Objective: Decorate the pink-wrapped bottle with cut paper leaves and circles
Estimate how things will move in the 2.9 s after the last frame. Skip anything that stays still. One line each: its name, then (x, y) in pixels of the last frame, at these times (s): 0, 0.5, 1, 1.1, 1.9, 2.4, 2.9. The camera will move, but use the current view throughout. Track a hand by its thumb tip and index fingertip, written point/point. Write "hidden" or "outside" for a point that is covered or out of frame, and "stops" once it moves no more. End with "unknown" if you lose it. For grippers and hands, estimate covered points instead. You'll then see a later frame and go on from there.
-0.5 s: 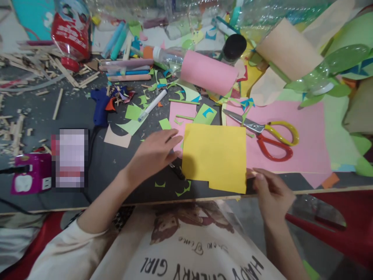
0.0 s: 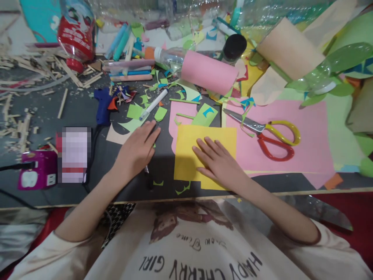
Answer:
yellow paper sheet: (205, 156) (200, 156) (198, 155) (198, 155) (191, 153) (189, 153) (188, 154)
black pen: (148, 174) (139, 154) stops
wide light green paper scrap: (205, 116) (204, 109) (185, 114) (190, 109) (192, 112) stops
left hand: (152, 146)/(163, 132) (191, 154)/(192, 133) (187, 153)/(193, 135) (186, 151)/(190, 130) (169, 131)/(170, 130) (176, 138)/(186, 130) (189, 160)/(197, 150)
right hand: (195, 169)/(190, 149) (197, 125)/(187, 123) (191, 114)/(182, 110) (198, 118)/(192, 117) (205, 128)/(201, 125) (209, 128)/(202, 130) (208, 130)/(201, 133)

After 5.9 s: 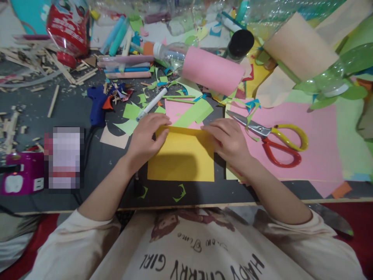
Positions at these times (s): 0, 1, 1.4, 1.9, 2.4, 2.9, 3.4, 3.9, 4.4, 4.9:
left hand: (165, 129)/(171, 127) (189, 159)/(198, 150) (190, 161)/(196, 145) (188, 163)/(196, 145) (187, 162)/(196, 145) (187, 162)/(195, 142) (188, 162)/(193, 141) (189, 163)/(193, 140) (189, 164)/(193, 139) (186, 156)/(193, 141)
right hand: (211, 131)/(197, 129) (205, 139)/(197, 138) (204, 141)/(195, 141) (203, 142)/(195, 144) (203, 142)/(197, 145) (210, 134)/(202, 135) (199, 141)/(190, 135) (198, 142)/(188, 131) (198, 142)/(189, 131) (201, 144)/(194, 131)

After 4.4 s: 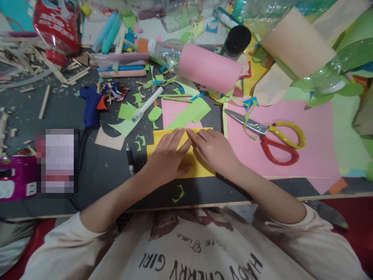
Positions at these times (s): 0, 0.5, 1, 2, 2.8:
left hand: (187, 164)/(191, 139) (183, 156)/(190, 141) (180, 158)/(185, 140) (169, 156)/(179, 140) (174, 146)/(170, 132)
right hand: (196, 142)/(187, 130) (199, 144)/(191, 130) (201, 143)/(194, 130) (209, 140)/(206, 129) (201, 140)/(201, 127)

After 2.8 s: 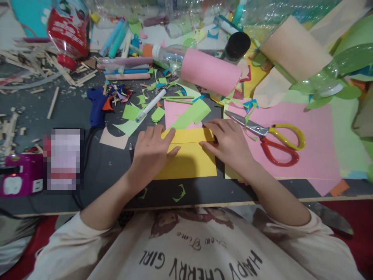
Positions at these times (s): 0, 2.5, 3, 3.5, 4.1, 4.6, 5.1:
yellow paper sheet: (184, 155) (155, 92) (162, 99) (162, 94) (166, 93) (172, 101) (179, 100)
scissors with red and yellow handles: (265, 133) hidden (219, 165) (217, 164) (217, 165) (214, 167) (212, 169)
left hand: (176, 146)/(172, 132) (171, 136)/(155, 104) (175, 139)/(162, 110) (175, 137)/(163, 112) (175, 140)/(162, 109) (172, 136)/(165, 115) (175, 140)/(165, 111)

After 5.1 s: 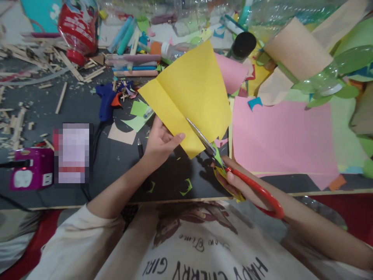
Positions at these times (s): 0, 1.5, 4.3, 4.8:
yellow paper sheet: (189, 96) (202, 110) (213, 122) (211, 125)
scissors with red and yellow handles: (220, 162) (218, 169) (213, 166) (211, 166)
left hand: (185, 134)/(174, 107) (184, 134)/(175, 118) (187, 134)/(178, 111) (183, 127)/(174, 123)
right hand: (220, 174)/(217, 178) (217, 177)/(218, 185) (211, 172)/(202, 176) (206, 170)/(207, 177)

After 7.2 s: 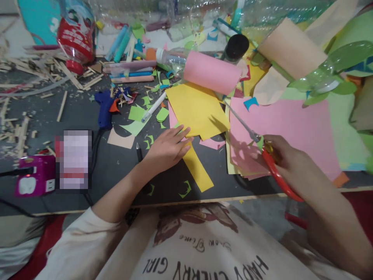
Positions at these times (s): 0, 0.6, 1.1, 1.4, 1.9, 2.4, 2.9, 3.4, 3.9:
yellow paper sheet: (197, 110) (204, 118) (213, 138) stops
yellow paper strip: (197, 166) (196, 167) (186, 167) (189, 160) (180, 135) (186, 123) (190, 130) (189, 125) (199, 118)
scissors with red and yellow handles: (261, 145) (267, 136) (261, 133) (256, 131) stops
left hand: (188, 146)/(193, 140) (187, 151)/(197, 149) (188, 146)/(182, 156) (192, 141)/(179, 149) (182, 109)/(179, 116) (196, 132)/(190, 110) (199, 143)/(194, 120) (189, 126)/(181, 118) (185, 122)/(175, 121)
right hand: (254, 152)/(258, 149) (262, 145)/(266, 138) unknown

